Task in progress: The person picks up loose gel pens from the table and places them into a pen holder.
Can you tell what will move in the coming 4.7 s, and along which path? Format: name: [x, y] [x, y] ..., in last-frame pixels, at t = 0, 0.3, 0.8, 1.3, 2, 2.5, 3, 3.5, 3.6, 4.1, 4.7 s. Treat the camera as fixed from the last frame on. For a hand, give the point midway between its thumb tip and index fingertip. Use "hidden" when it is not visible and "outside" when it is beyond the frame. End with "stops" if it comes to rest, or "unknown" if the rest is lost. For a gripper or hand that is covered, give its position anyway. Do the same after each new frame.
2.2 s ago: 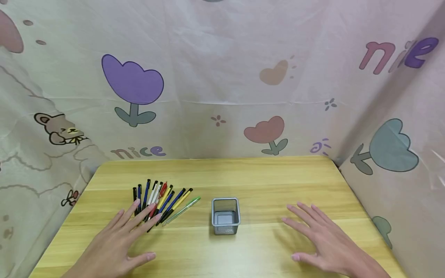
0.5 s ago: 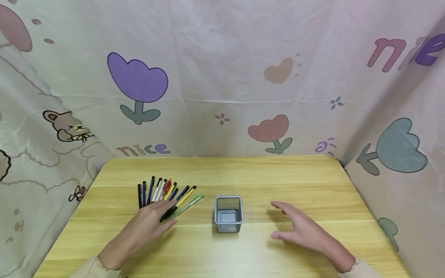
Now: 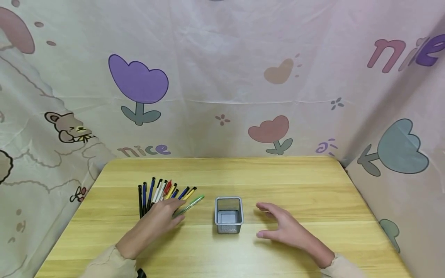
green gel pen: [188, 207] [188, 207] [190, 206] [190, 206] [193, 205] [193, 200] [199, 196] [208, 194] [211, 193] [223, 195] [234, 200]
left hand: [179, 211] [182, 210] [184, 212] [184, 212] [183, 212] [186, 204] [193, 199] [203, 198] [206, 198] [219, 198] [230, 203]
right hand: [254, 220] [245, 219] [232, 218] [230, 217] [230, 222] stops

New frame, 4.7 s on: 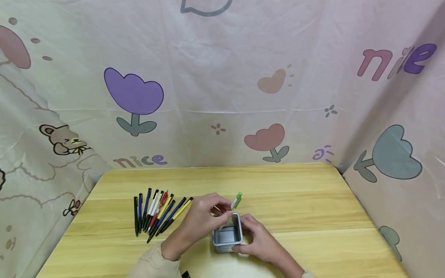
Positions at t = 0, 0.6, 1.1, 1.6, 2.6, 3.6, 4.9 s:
green gel pen: [231, 209] [236, 218] [237, 223] [237, 222] [222, 225] stops
yellow and black gel pen: [177, 215] [177, 215] [177, 215] [177, 215] [177, 215] [177, 215] [185, 207]
left hand: [227, 213] [233, 221] [233, 224] [233, 223] [230, 210] [193, 198] [180, 211]

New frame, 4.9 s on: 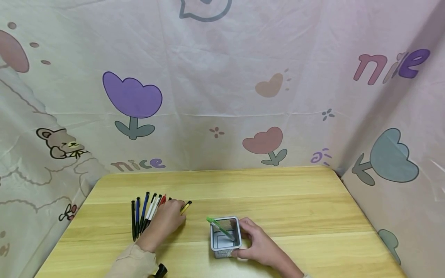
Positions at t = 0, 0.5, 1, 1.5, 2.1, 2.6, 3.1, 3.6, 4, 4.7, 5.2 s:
yellow and black gel pen: [183, 210] [184, 211] [185, 211] [185, 211] [187, 207] [190, 205] [188, 204] [191, 205] [195, 207] [212, 211] [221, 217]
left hand: [178, 215] [176, 217] [177, 215] [177, 215] [182, 210] [187, 203] [186, 199] [188, 200] [192, 203] [208, 212] [217, 221]

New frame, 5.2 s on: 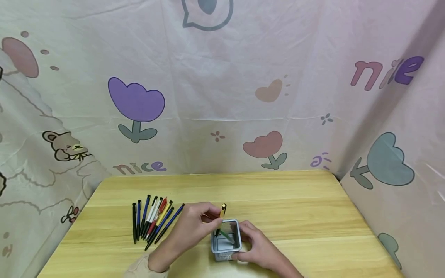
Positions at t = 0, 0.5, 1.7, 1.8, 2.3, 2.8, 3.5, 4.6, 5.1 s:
yellow and black gel pen: [221, 219] [229, 228] [233, 235] stops
blue and black gel pen: [170, 222] [170, 222] [170, 222] [170, 222] [170, 222] [170, 222] [170, 222] [180, 209] [181, 210]
left hand: [218, 222] [226, 232] [231, 234] [229, 232] [205, 211] [187, 207] [175, 210] [168, 220] [170, 219]

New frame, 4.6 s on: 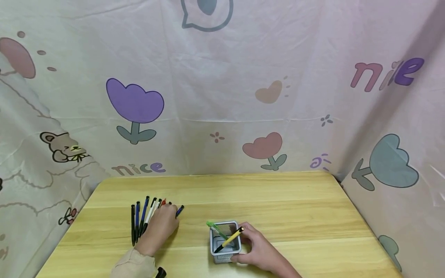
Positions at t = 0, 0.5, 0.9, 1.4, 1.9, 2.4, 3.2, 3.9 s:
blue and black gel pen: [177, 213] [178, 214] [179, 214] [184, 211] [190, 211] [198, 214] [223, 224] [230, 233]
left hand: [167, 221] [168, 221] [171, 217] [180, 213] [187, 212] [196, 216] [223, 227] [229, 237]

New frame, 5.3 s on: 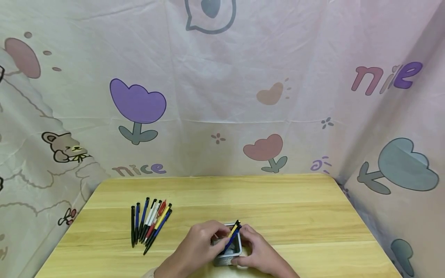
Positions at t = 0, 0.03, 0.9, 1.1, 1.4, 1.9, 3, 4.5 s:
blue and black gel pen: [159, 231] [159, 231] [159, 231] [159, 231] [159, 231] [159, 231] [166, 217] [172, 219]
left hand: [226, 240] [225, 239] [200, 238] [192, 234] [180, 229] [165, 225] [159, 225] [168, 223]

